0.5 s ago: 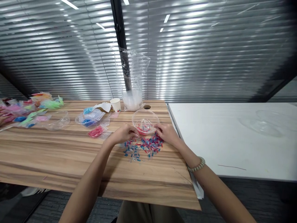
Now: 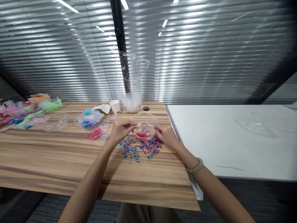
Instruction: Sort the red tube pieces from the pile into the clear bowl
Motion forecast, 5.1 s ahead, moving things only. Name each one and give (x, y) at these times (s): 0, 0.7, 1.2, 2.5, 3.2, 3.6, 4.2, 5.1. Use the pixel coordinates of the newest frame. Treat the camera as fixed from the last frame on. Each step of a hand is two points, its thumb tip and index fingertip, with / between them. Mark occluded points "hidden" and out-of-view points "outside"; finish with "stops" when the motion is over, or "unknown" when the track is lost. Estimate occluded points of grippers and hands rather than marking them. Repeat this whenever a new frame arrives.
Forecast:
clear plastic bowl: (144, 126) (145, 125) (150, 118) (148, 122) stops
left hand: (137, 127)/(137, 127) (136, 124)/(139, 119) (129, 128)/(130, 129) (127, 136)/(130, 136) (127, 134)/(131, 135) (129, 134)/(133, 134) (127, 135)/(131, 134) (132, 127)/(135, 129)
right hand: (157, 130)/(153, 128) (158, 130)/(154, 128) (162, 126)/(158, 123) (160, 128)/(156, 126) stops

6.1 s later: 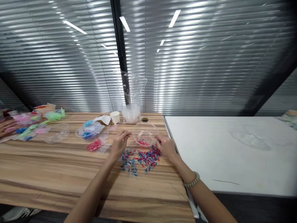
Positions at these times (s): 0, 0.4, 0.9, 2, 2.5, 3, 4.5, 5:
left hand: (129, 134)/(131, 135) (129, 135)/(134, 134) (137, 139)/(138, 134) (138, 142)/(142, 139) (129, 150)/(133, 152) (126, 150)/(131, 152) (129, 153)/(134, 156) (131, 147)/(134, 149)
right hand: (158, 141)/(154, 139) (159, 140)/(155, 137) (156, 142)/(150, 140) (157, 141)/(153, 140) (162, 136)/(159, 134) (161, 137)/(157, 135) (158, 139)/(155, 138) (160, 139)/(156, 138)

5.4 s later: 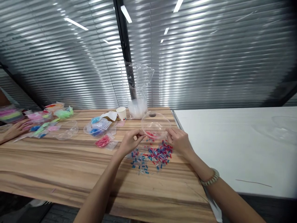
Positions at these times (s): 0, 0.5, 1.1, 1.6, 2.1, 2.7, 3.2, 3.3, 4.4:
clear plastic bowl: (155, 126) (155, 126) (152, 133) (157, 128) stops
left hand: (145, 135)/(145, 137) (146, 135)/(145, 135) (145, 134)/(146, 134) (135, 153)/(133, 150) (132, 150)/(131, 148) (130, 150)/(132, 150) (132, 152)/(133, 151) stops

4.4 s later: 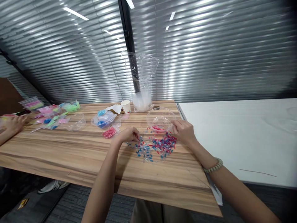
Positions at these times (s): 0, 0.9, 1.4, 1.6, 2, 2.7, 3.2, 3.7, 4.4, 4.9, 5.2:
clear plastic bowl: (161, 121) (161, 122) (160, 123) (157, 127) (157, 128) (161, 121) stops
left hand: (137, 141)/(139, 141) (138, 144)/(141, 144) (141, 128)/(145, 129) (148, 125)/(150, 126) (151, 128)/(155, 126) (138, 152)/(138, 148) (138, 149)/(139, 147) (138, 148)/(140, 146) stops
right hand: (176, 126)/(171, 124) (175, 126)/(171, 125) (175, 126)/(171, 125) (172, 128)/(167, 127) (172, 129)/(166, 127) (177, 125)/(171, 123) stops

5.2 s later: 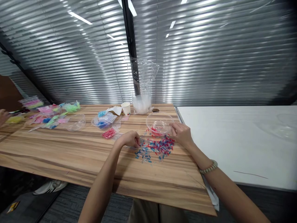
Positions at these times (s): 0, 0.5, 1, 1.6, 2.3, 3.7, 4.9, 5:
left hand: (137, 148)/(139, 146) (134, 145)/(137, 144) (135, 144)/(137, 143) (136, 145)/(138, 143) (136, 145)/(138, 143) (140, 132)/(141, 133) (142, 123)/(143, 121) (143, 124)/(143, 122)

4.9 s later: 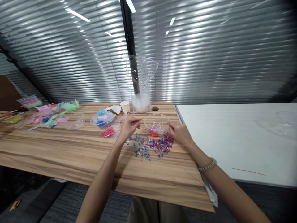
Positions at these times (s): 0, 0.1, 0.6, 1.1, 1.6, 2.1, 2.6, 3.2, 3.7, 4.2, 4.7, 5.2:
left hand: (141, 122)/(142, 120) (142, 122)/(142, 121) (150, 139)/(149, 138) (152, 152)/(152, 152) (150, 155)/(152, 152) (148, 138)/(150, 137) (145, 134)/(149, 135) (140, 127)/(143, 127) (143, 138)/(144, 141) (141, 140)/(144, 140) (155, 167)/(157, 163) (157, 173)/(155, 169)

